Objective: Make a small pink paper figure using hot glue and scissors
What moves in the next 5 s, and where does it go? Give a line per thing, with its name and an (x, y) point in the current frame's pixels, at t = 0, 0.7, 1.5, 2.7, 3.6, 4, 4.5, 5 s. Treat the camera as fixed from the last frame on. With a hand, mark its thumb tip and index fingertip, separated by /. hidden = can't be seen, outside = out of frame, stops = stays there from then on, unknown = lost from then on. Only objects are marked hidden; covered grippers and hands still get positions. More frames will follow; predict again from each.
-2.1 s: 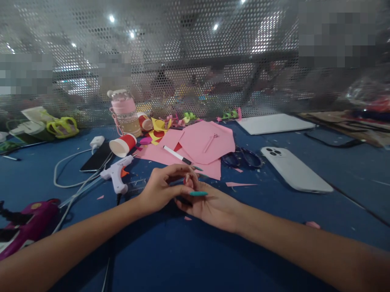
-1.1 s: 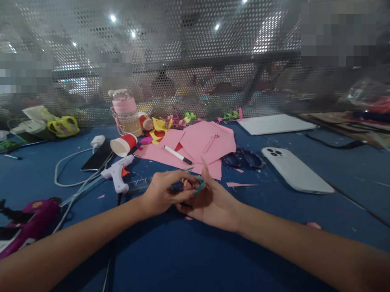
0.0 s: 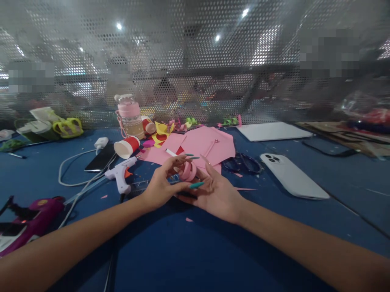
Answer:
left hand: (194, 185)/(188, 157) (192, 181)/(185, 156) (190, 182)/(176, 150) (189, 179)/(186, 154) (184, 170)/(181, 162) (181, 164)/(177, 155) (179, 163)/(173, 154) (184, 172)/(179, 159)
right hand: (202, 158)/(188, 164) (199, 164)/(187, 162) (203, 155)/(190, 164) (193, 168)/(187, 164) (193, 167)/(194, 171) (192, 174)/(195, 174) (203, 159)/(202, 166) (201, 166)/(198, 162)

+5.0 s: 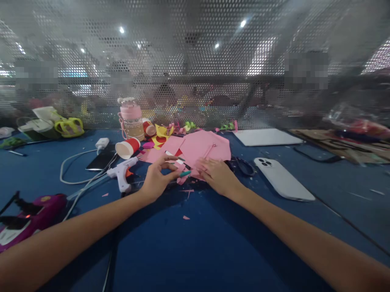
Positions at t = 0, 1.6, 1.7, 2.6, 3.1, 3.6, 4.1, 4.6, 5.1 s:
curled pink paper strip: (185, 174) (176, 184) (180, 189) (177, 173) stops
white hot glue gun: (121, 173) hidden (207, 146) (223, 182) (221, 182) stops
left hand: (182, 172)/(178, 160) (181, 170)/(184, 172) (182, 174)/(180, 178) (174, 175)/(175, 174) (173, 173)/(174, 176) stops

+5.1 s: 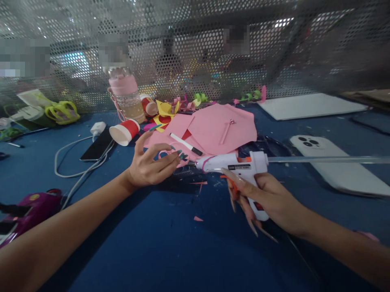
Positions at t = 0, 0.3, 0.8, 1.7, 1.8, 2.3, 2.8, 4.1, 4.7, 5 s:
curled pink paper strip: (182, 161) (182, 161) (182, 161) (182, 161) (182, 161) (183, 162) (182, 161) (128, 123) (185, 176) (186, 174)
white hot glue gun: (238, 170) (240, 170) (240, 168) (242, 168) (243, 167) (239, 170) (240, 169) (137, 159) stops
thin pink stick tool: (225, 133) (225, 133) (225, 133) (225, 133) (225, 133) (225, 133) (225, 133) (225, 133) (221, 145) (218, 151)
left hand: (175, 160)/(179, 164) (175, 160)/(179, 164) (175, 160)/(179, 165) (175, 160)/(178, 164) (175, 161)/(179, 165) (175, 160)/(179, 166) (175, 161)/(180, 166) (126, 94)/(126, 95) (190, 162)/(182, 160) (195, 166)/(190, 165)
right hand: (230, 176)/(236, 200) (231, 176)/(236, 199) (233, 174)/(235, 197) (233, 173)/(236, 196) (234, 174)/(236, 197) (232, 177)/(236, 201) (230, 176)/(234, 200) (140, 155)/(152, 146) (213, 137)/(217, 132) (217, 143)/(221, 150)

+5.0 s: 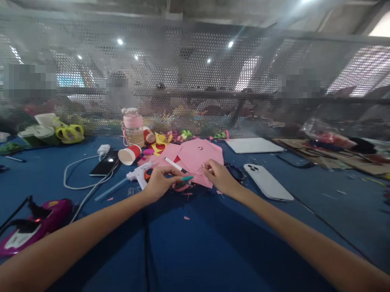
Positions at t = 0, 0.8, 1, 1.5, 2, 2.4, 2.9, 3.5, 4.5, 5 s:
curled pink paper strip: (182, 184) (187, 191) (186, 189) (186, 190) (186, 189) (186, 189) (186, 188) (186, 187) (185, 184) (185, 182)
thin pink stick tool: (202, 170) (203, 185) (200, 185) (199, 186) (199, 185) (199, 185) (197, 187) stops
left hand: (188, 178)/(185, 178) (190, 183)/(188, 184) (190, 182)/(187, 183) (191, 181)/(186, 184) (191, 180)/(187, 185) (191, 181)/(187, 185) (192, 181)/(185, 186) (193, 181)/(188, 182) (194, 187)/(190, 170) (192, 184)/(186, 172)
right hand: (202, 167)/(204, 172) (199, 194)/(198, 194) (197, 194)/(202, 199) stops

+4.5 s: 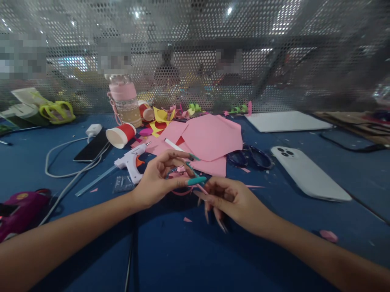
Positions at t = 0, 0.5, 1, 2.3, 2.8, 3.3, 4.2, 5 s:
curled pink paper strip: (182, 178) (182, 175) (182, 175) (187, 178) (185, 178) (185, 176) (187, 175) (195, 189)
left hand: (195, 182)/(191, 158) (192, 177)/(185, 160) (190, 175)/(185, 163) (199, 178)/(190, 165) (196, 178)/(191, 164) (198, 176)/(196, 162) (198, 177)/(194, 157) (188, 193)/(190, 197)
right hand: (199, 195)/(206, 199) (198, 195)/(204, 198) (198, 198)/(204, 200) (194, 202)/(200, 202) (197, 203)/(200, 204) (198, 201)/(199, 205) (199, 198)/(202, 205) (223, 159)/(226, 164)

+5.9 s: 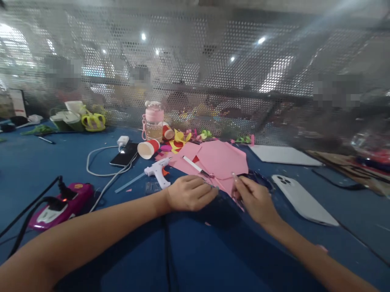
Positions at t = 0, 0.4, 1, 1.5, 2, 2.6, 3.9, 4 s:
curled pink paper strip: hidden hidden (211, 179) (216, 179) (213, 182) (213, 182) (212, 189) (212, 189)
left hand: (214, 194)/(214, 192) (212, 192)/(210, 195) (216, 191)/(210, 196) (215, 191)/(212, 196) (219, 198)/(215, 199) (219, 198)/(217, 198) (221, 210)/(219, 208) (220, 208)/(218, 207)
right hand: (231, 177)/(233, 193) (211, 180)/(216, 196) (212, 185)/(217, 200) (220, 181)/(222, 195) (215, 185)/(217, 200) (217, 187)/(219, 202) (218, 210)/(217, 206) (218, 209)/(218, 207)

